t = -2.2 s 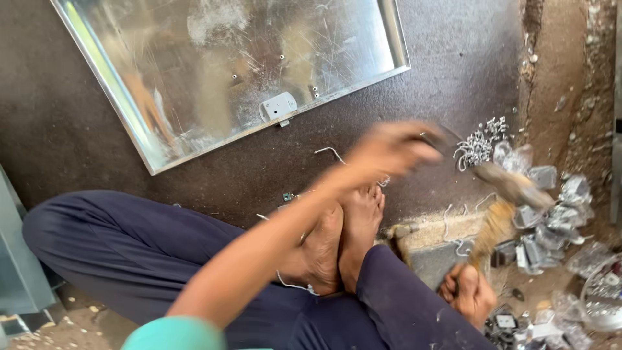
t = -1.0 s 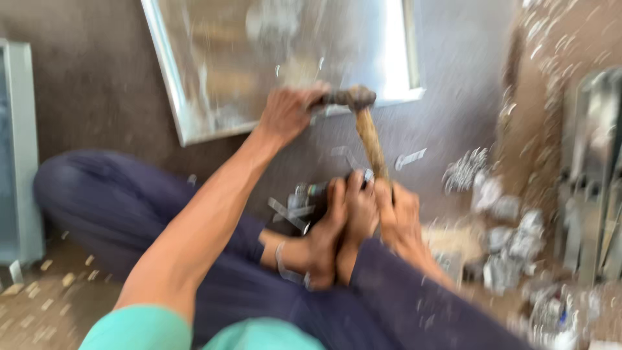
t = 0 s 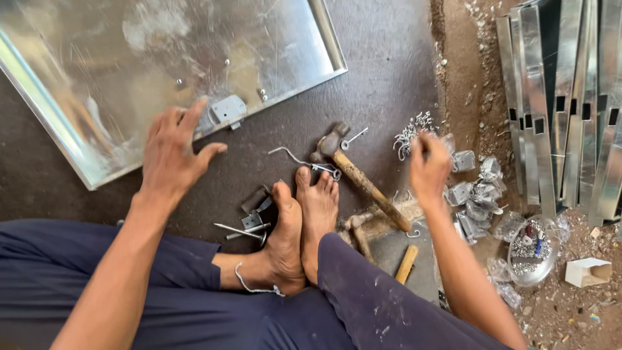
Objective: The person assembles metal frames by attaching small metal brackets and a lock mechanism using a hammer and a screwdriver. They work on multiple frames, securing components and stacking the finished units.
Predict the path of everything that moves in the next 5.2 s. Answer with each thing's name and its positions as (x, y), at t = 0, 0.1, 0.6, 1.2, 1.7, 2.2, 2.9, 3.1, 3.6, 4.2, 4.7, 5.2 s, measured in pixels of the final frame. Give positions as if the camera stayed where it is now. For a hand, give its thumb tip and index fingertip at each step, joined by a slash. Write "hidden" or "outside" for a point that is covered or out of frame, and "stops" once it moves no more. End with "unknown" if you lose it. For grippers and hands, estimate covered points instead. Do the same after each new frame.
shiny sheet-metal door panel: (170, 68) (170, 68) (170, 68) (129, 54) (188, 79) (188, 88) (174, 89) stops
wooden-handled hammer: (362, 181) (362, 181) (362, 181) (362, 181) (362, 181) (352, 178) (338, 174) (352, 171) (295, 157) (273, 132) (240, 149) (258, 134)
dark cylindrical steel punch: (256, 199) (256, 199) (256, 199) (256, 199) (256, 199) (256, 199) (256, 199) (244, 188) (210, 101) (206, 99) (209, 101) (210, 93)
left hand: (221, 153)/(205, 113) (215, 149)/(199, 109) (220, 144)/(206, 107) (183, 78)/(163, 50) (205, 134)/(196, 90) (210, 129)/(203, 93) (249, 209)/(238, 191) (244, 197)/(238, 181) (205, 103)/(211, 90) (204, 108)/(209, 92) (204, 104)/(209, 87) (201, 101)/(212, 83)
right hand: (409, 147)/(411, 143) (404, 129)/(408, 120) (418, 133)/(420, 132) (224, 122)/(220, 93) (311, 68)/(318, 70) (295, 71)/(307, 71) (364, 197)/(377, 185) (372, 198)/(375, 185) (329, 184)/(326, 191) (312, 167)/(313, 177) (301, 171)/(305, 172) (315, 161)/(314, 169)

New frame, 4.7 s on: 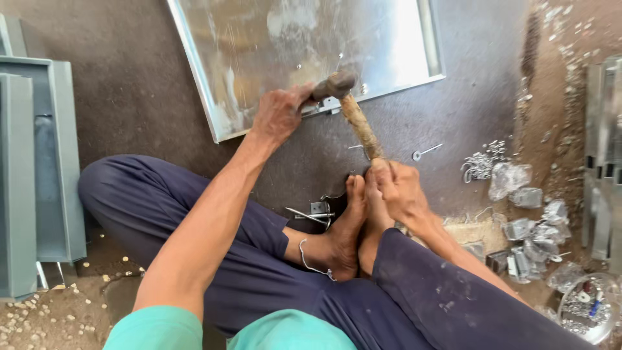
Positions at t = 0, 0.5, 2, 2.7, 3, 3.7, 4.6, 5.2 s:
shiny sheet-metal door panel: (306, 53) (306, 53) (356, 27) (342, 31) (353, 20) (386, 40) (340, 45) (316, 47)
wooden-handled hammer: (361, 128) (368, 123) (461, 155) stops
dark cylindrical steel punch: (314, 95) (320, 88) (349, 153) stops
long silver key: (427, 152) (427, 152) (431, 79) (388, 13) (379, 20) (399, 77) (377, 133) (380, 166)
small metal angle bracket: (320, 208) (320, 208) (320, 208) (320, 208) (320, 208) (320, 208) (320, 208) (306, 161)
curved metal pull handle: (333, 196) (333, 196) (333, 196) (333, 196) (333, 196) (333, 196) (333, 196) (317, 132)
left hand: (306, 98)/(313, 85) (305, 94)/(319, 81) outside (342, 6)/outside (351, 20)/outside (374, 63)/(350, 42) unknown
right hand: (382, 171)/(381, 175) (390, 169)/(385, 177) (440, 93)/(437, 79) (405, 46)/(415, 23) (392, 59)/(399, 35) (437, 67)/(386, 103) (381, 144)/(382, 129) (387, 171)/(388, 161)

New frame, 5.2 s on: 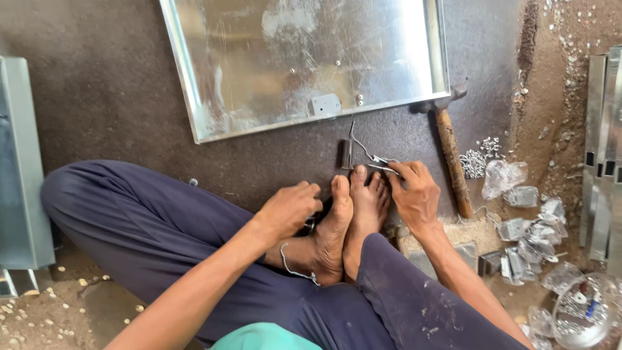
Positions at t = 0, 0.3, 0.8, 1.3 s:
long silver key: (383, 169) (391, 168) (384, 105) (339, 78)
long silver key: (384, 161) (392, 163) (402, 101) (334, 32)
small metal angle bracket: (303, 163) (296, 131) (295, 57) (295, 57)
curved metal pull handle: (314, 133) (306, 92) outside outside
left hand: (306, 212)/(318, 209) (292, 152)/(303, 128) (371, 168)/(378, 157) (313, 140)/(314, 141)
right hand: (391, 175)/(392, 165) (398, 169)/(401, 163) (396, 123)/(396, 116) (396, 182)/(402, 180)

